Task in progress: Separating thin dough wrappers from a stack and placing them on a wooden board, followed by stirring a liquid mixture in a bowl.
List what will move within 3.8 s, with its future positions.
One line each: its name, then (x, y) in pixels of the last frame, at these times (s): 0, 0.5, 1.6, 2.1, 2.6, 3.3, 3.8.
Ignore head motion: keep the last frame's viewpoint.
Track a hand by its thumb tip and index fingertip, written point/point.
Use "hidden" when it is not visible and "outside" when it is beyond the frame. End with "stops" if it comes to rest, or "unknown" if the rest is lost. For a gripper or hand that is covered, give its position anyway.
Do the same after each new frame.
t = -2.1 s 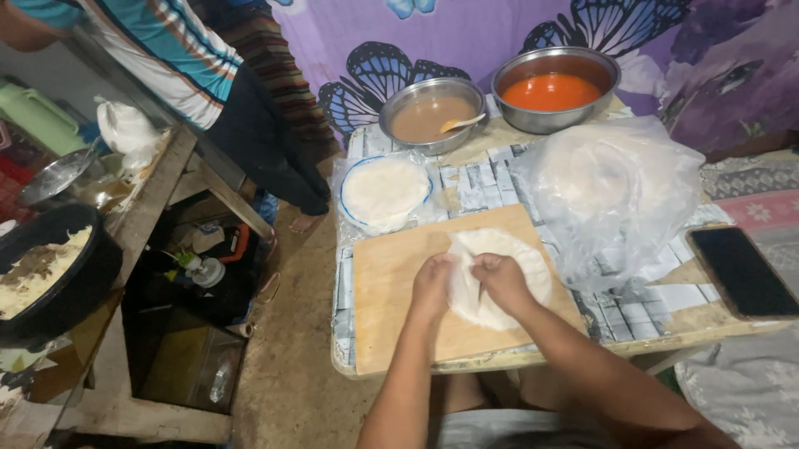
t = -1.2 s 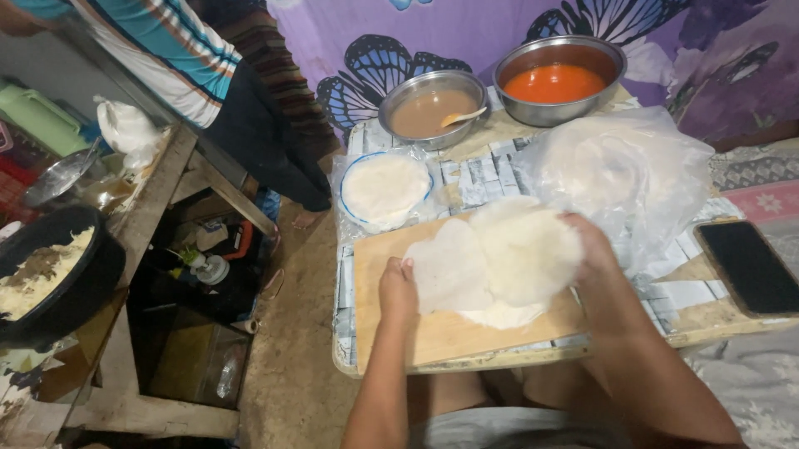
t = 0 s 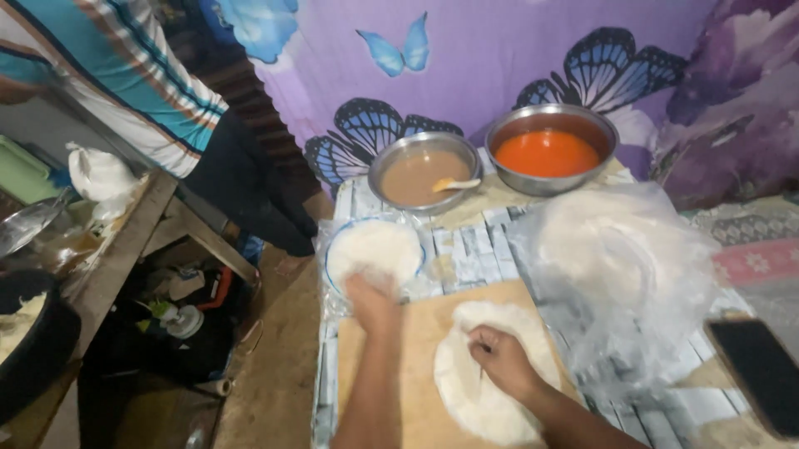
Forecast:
stack of dough wrappers: (496, 372) (458, 305) stops
cream plastic spoon: (454, 185) (454, 188) (469, 164) (444, 204) (452, 178) (443, 166) (420, 191)
left hand: (357, 277)/(365, 268) (479, 330)/(474, 311) (480, 320)/(477, 311) (474, 317)/(472, 314) (481, 323)/(481, 321) (475, 332)/(467, 307) (475, 327)/(462, 298)
right hand: (474, 344)/(474, 354) (470, 193)/(467, 193) (471, 146)/(476, 148) (443, 196)/(460, 198) (457, 172)/(464, 171) (458, 167)/(458, 172) (439, 193)/(438, 196)

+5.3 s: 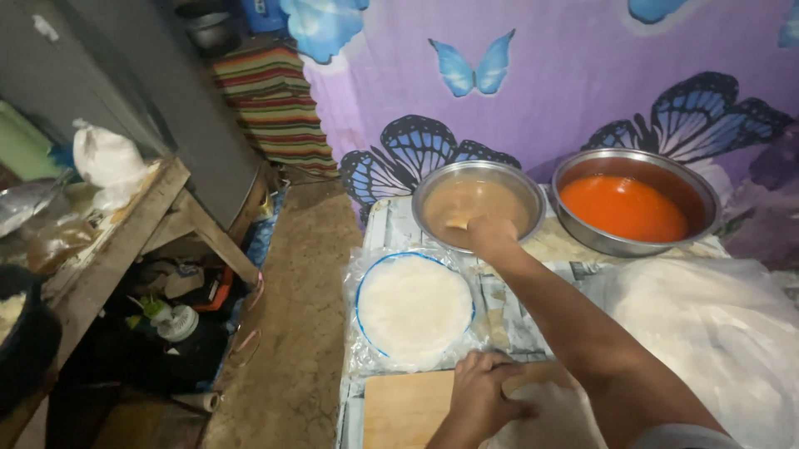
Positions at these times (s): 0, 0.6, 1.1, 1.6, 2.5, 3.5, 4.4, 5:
cream plastic spoon: (462, 223) (444, 212) (520, 206) (486, 237) (501, 197) (493, 191) (475, 222) (491, 184)
left hand: (536, 415)/(525, 371) (536, 416)/(524, 373) (535, 422)/(523, 375) (534, 407)/(521, 367) (518, 376)/(526, 365) (534, 410)/(522, 367) (532, 399)/(521, 365) (521, 380)/(527, 363)
right hand: (480, 236)/(479, 237) (460, 223)/(459, 221) (529, 209)/(535, 197) (499, 224)/(493, 222) (523, 207)/(514, 212) (518, 190)/(512, 196) (491, 235)/(499, 232) (512, 194)/(506, 200)

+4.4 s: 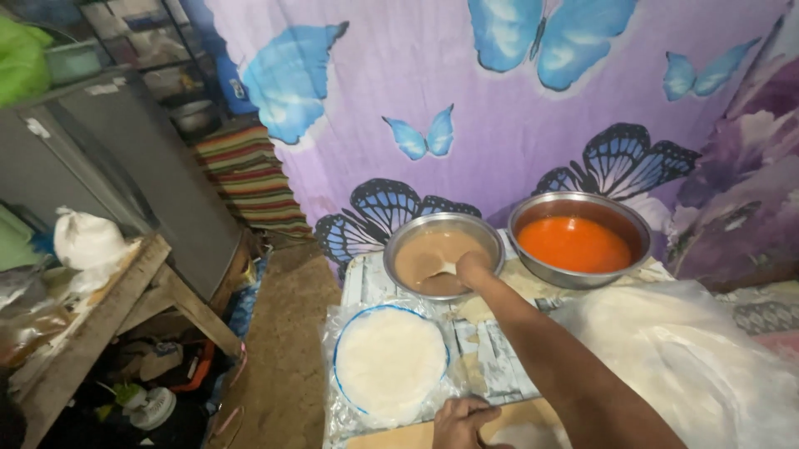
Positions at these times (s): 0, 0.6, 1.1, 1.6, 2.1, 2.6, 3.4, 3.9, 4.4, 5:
cream plastic spoon: (446, 268) (454, 231) (422, 256) (421, 246) (420, 238) (440, 267) (453, 224) (492, 270) (445, 266) (455, 235)
left hand: (513, 445)/(501, 409) (501, 425)/(505, 406) (516, 446)/(502, 406) (508, 427)/(504, 407) (514, 444)/(505, 406) (517, 448)/(504, 403) (509, 425)/(508, 397) outside/(507, 405) (517, 442)/(501, 399) (516, 436)/(500, 396)
right hand: (462, 279)/(469, 276) (474, 239)/(470, 244) (443, 240)/(445, 248) (469, 232)/(467, 223) (434, 231)/(433, 229) (446, 241)/(452, 242) (471, 218)/(472, 218) (500, 268)/(504, 270) (463, 283)/(470, 277) (491, 258)/(485, 254)

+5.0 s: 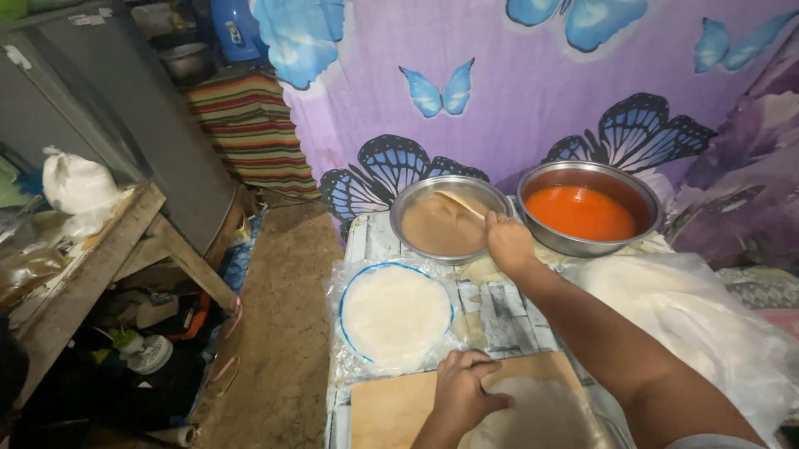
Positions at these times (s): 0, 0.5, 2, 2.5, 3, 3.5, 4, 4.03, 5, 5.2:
cream plastic spoon: (464, 205) (477, 209) (489, 223) (483, 230) (487, 227) (601, 189) (582, 219) (585, 226) (578, 221) (601, 220)
left hand: (515, 404)/(501, 366) (515, 404)/(501, 368) (517, 405)/(503, 367) (517, 407)/(502, 370) (518, 408)/(503, 370) (515, 412)/(502, 374) (492, 398)/(503, 379) (493, 398)/(504, 379) (496, 389)/(503, 375) (490, 396)/(502, 380)
right hand: (499, 230)/(494, 226) (512, 238)/(510, 232) (525, 241)/(518, 234) (525, 242)/(518, 232) (528, 243)/(518, 235) (631, 195)/(637, 197) (602, 217)/(609, 220) (610, 223)/(614, 226) (598, 214)/(604, 217) (625, 198)/(629, 200)

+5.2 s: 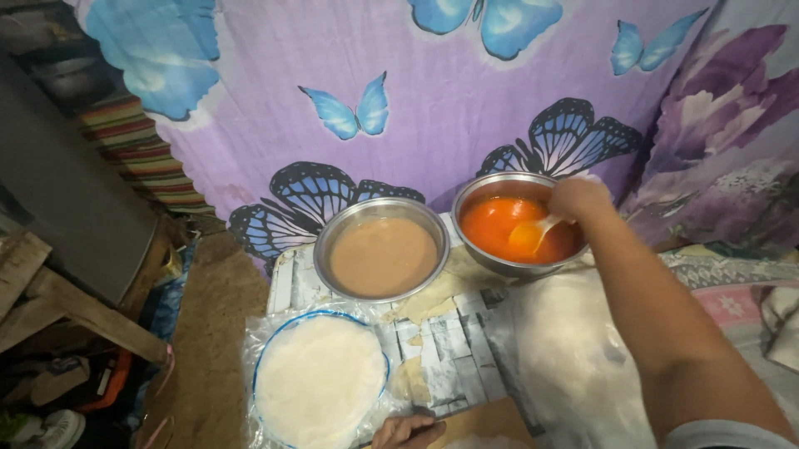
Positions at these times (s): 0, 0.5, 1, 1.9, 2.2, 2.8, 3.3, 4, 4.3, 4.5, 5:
cream plastic spoon: (537, 231) (508, 190) (521, 219) (532, 247) (512, 229) (557, 210) (529, 192) (554, 233) (553, 241) (554, 245) (565, 234)
left hand: (437, 445)/(448, 423) (448, 443)/(450, 419) outside/(447, 419) outside/(448, 414) outside/(447, 413) outside/(447, 413) outside/(447, 413) outside/(446, 414) outside/(446, 420) outside/(446, 418) outside/(442, 412)
right hand: (557, 207)/(562, 207) (526, 184)/(527, 188) (540, 193)/(543, 196) (553, 249)/(560, 252) (535, 234)/(534, 236) (578, 216)/(579, 217) (569, 204)/(566, 205) (580, 238)/(571, 239) (583, 237)/(576, 234) (594, 234)/(582, 228) (576, 235)/(589, 237)

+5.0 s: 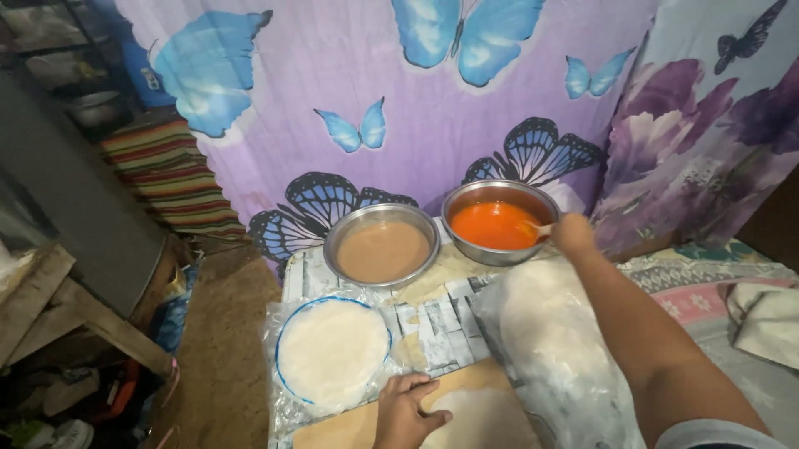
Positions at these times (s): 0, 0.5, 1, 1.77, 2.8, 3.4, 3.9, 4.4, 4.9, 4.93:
thin round dough wrapper: hidden hidden hidden outside (473, 448) (464, 447) (457, 435) (462, 435) (456, 431) (455, 431)
left hand: (451, 415)/(438, 383) (453, 415)/(440, 383) (440, 398)/(440, 386) outside outside/(434, 432) outside/(444, 435) (440, 446)/(440, 436) (459, 418)/(456, 421) (428, 420)/(423, 426) (428, 421)/(421, 426)
right hand: (550, 230)/(561, 233) (553, 234)/(554, 239) (489, 375)/(485, 366) outside/(441, 441) (460, 432)/(453, 434) (464, 437)/(456, 439) (465, 433)/(462, 438) (466, 422)/(468, 425) (472, 420)/(464, 410) (470, 422)/(462, 411)

